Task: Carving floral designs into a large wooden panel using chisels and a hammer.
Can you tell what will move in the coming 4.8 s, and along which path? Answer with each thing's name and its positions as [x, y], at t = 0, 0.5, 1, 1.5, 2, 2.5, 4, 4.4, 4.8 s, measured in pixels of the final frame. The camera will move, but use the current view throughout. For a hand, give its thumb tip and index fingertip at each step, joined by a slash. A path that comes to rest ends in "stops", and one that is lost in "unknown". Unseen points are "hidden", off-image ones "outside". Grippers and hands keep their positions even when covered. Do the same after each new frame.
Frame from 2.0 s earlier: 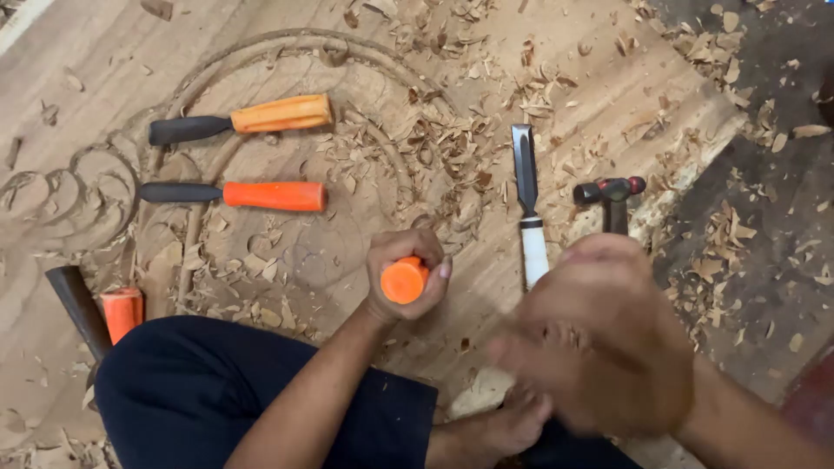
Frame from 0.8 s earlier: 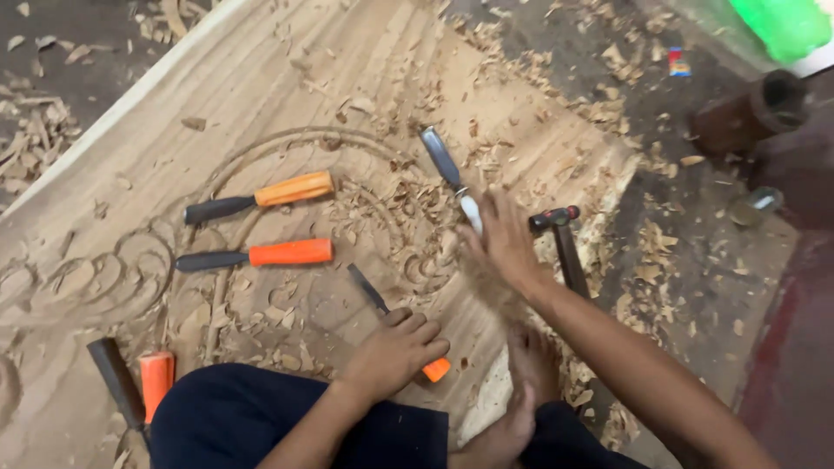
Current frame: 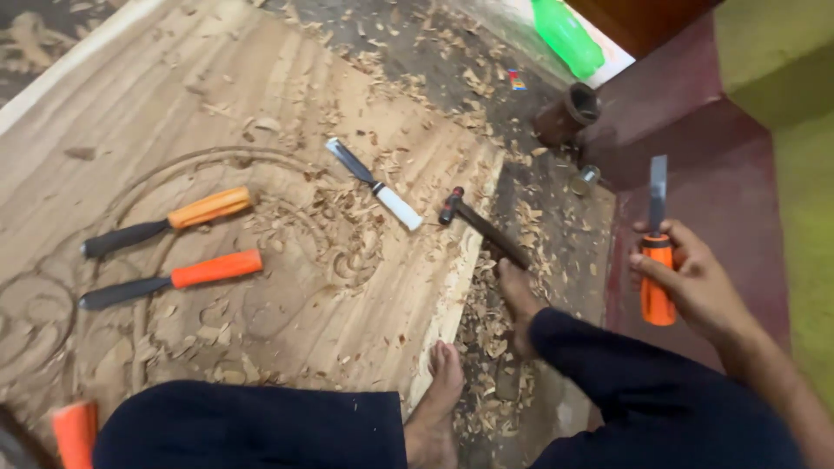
narrow chisel with ribbed orange handle: [657, 245] [535, 205] [498, 180] [452, 165] [418, 152] [390, 267] [423, 233] [422, 256] [421, 244]
left hand: [217, 439]/[217, 420] [493, 390]/[490, 378] unknown
right hand: [635, 258]/[635, 233] [526, 223]/[527, 203] [489, 197]/[487, 178] [441, 185]/[446, 171] [414, 175]/[412, 157] [397, 274]/[387, 275] [438, 241]/[407, 238] [444, 254]/[411, 246] [455, 227]/[427, 221]

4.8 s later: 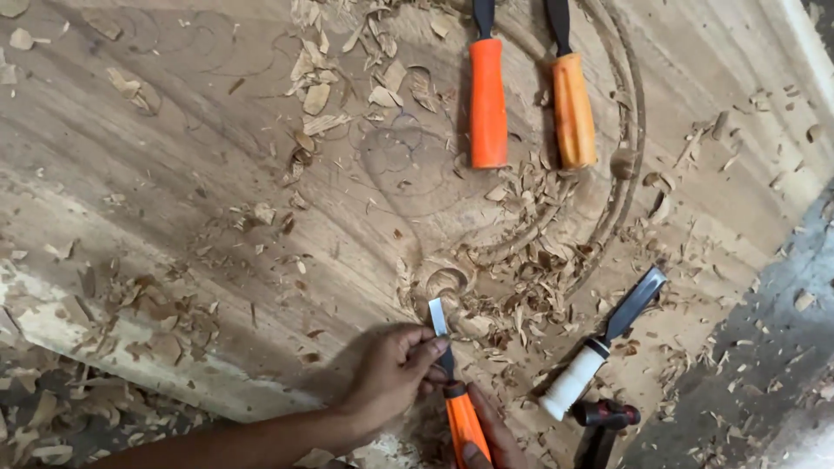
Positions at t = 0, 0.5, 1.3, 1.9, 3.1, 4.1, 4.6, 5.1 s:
narrow chisel with ribbed orange handle: [453, 387] [458, 389] [444, 391] [441, 392] [424, 378] [494, 413] [486, 404] [475, 390]
left hand: [442, 346]/[448, 351] [439, 348]/[447, 351] [435, 345]/[442, 358] [434, 344]/[443, 359] [425, 350]/[437, 347] [425, 358]/[421, 320] [422, 326]/[429, 272] [444, 328]/[461, 268]
right hand: [465, 441]/[471, 393] [471, 440]/[474, 392] [455, 445]/[467, 400] [439, 437]/[452, 387] [415, 436]/[445, 385] [454, 450]/[500, 414] [461, 446]/[494, 401] [448, 418]/[476, 390]

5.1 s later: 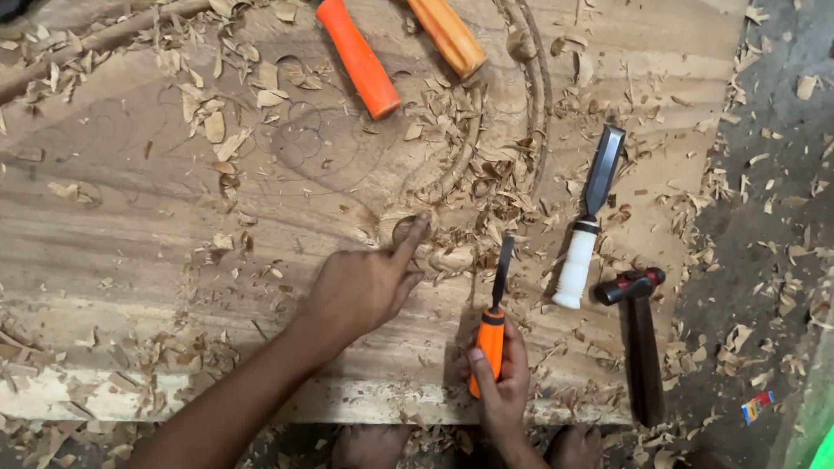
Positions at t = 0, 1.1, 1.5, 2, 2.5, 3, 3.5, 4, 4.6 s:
narrow chisel with ribbed orange handle: [494, 317] [398, 311] [396, 305] [396, 264] [407, 312] [412, 309] [420, 316] [433, 321] [418, 311]
left hand: [421, 275]/[418, 214] [427, 262]/[410, 262] [425, 257]/[411, 263] [410, 209]/[415, 219] [424, 260]/[411, 265] [430, 252]/[419, 258] [425, 253]/[418, 264] [433, 268]/[420, 274] [424, 254]/[417, 259]
right hand: [476, 351]/[497, 316] [403, 341]/[394, 305] [400, 331]/[392, 296] [403, 293]/[396, 259] [416, 335]/[401, 304] [419, 331]/[410, 295] [425, 336]/[417, 296] [448, 340]/[431, 301] [428, 333]/[424, 292]

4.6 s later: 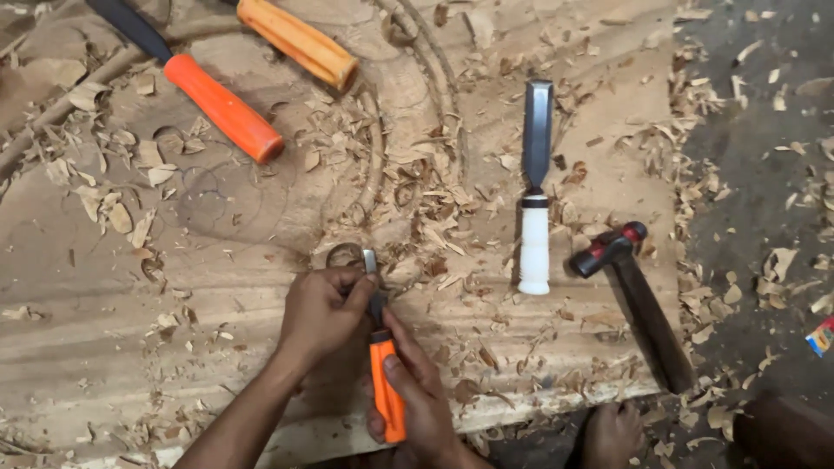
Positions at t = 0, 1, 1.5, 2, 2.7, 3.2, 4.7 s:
narrow chisel with ribbed orange handle: [380, 339] [286, 244] [237, 228] [248, 225] [251, 240] [251, 245] [164, 353]
left hand: [372, 279]/[373, 284] [356, 248]/[348, 183] [266, 193]/[274, 184] [292, 193]/[279, 189] [299, 205]/[287, 207] [304, 218]/[288, 217] [264, 312]/[236, 282]
right hand: [389, 362]/[387, 316] [423, 270]/[414, 238] [353, 248]/[347, 229] [352, 249]/[349, 237] [360, 250]/[352, 243] [360, 251]/[358, 242] [372, 349]/[358, 317]

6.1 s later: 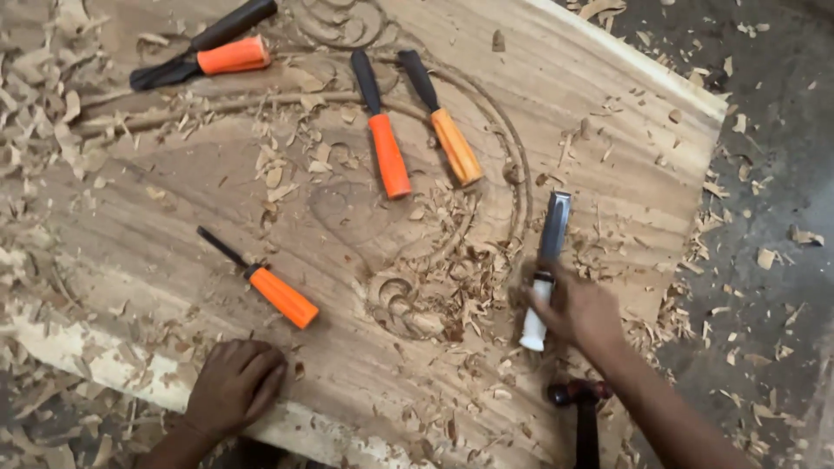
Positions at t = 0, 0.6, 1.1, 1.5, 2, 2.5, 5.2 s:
narrow chisel with ribbed orange handle: [257, 275] [257, 275] [257, 275] [257, 275] [257, 275] [257, 275] [343, 321]
red and black ball-peen hammer: [585, 427] [582, 434] [580, 440] [594, 427] [646, 435] [504, 343] [607, 374]
gouge with smooth red-orange handle: [378, 121] [402, 139] [367, 270] [335, 289] [385, 298] [419, 330] [236, 348]
left hand: [278, 372]/[277, 356] [285, 345]/[283, 335] [411, 301]/[403, 290] [360, 280]/[349, 280] [416, 288]/[401, 296] [458, 340]/[435, 330] [373, 335]/[367, 312]
right hand: [524, 287]/[537, 252] [416, 198]/[427, 191] [549, 393]/[574, 354] [575, 453]/[593, 425] [608, 426]/[619, 393] [510, 360]/[515, 319] outside

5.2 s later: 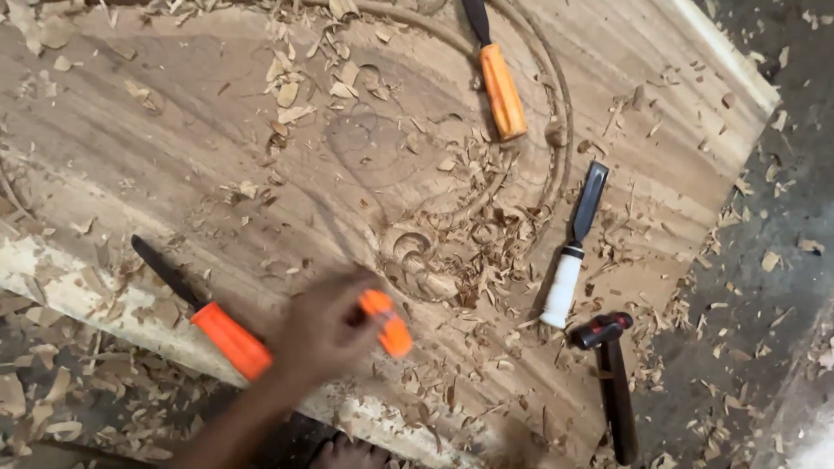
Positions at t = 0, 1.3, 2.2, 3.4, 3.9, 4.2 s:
narrow chisel with ribbed orange handle: [371, 305] [459, 361] [456, 355] [451, 347] [447, 354] [461, 365]
left hand: [387, 314]/[381, 287] [441, 333]/[447, 336] [439, 326]/[446, 339] [431, 324]/[439, 324] [428, 312]/[438, 318] [448, 332]/[457, 339]
right hand: [554, 445]/[540, 446] [471, 407]/[470, 366] [471, 403]/[470, 361] [515, 406]/[484, 373] [494, 405]/[474, 372] [470, 414]/[475, 364]

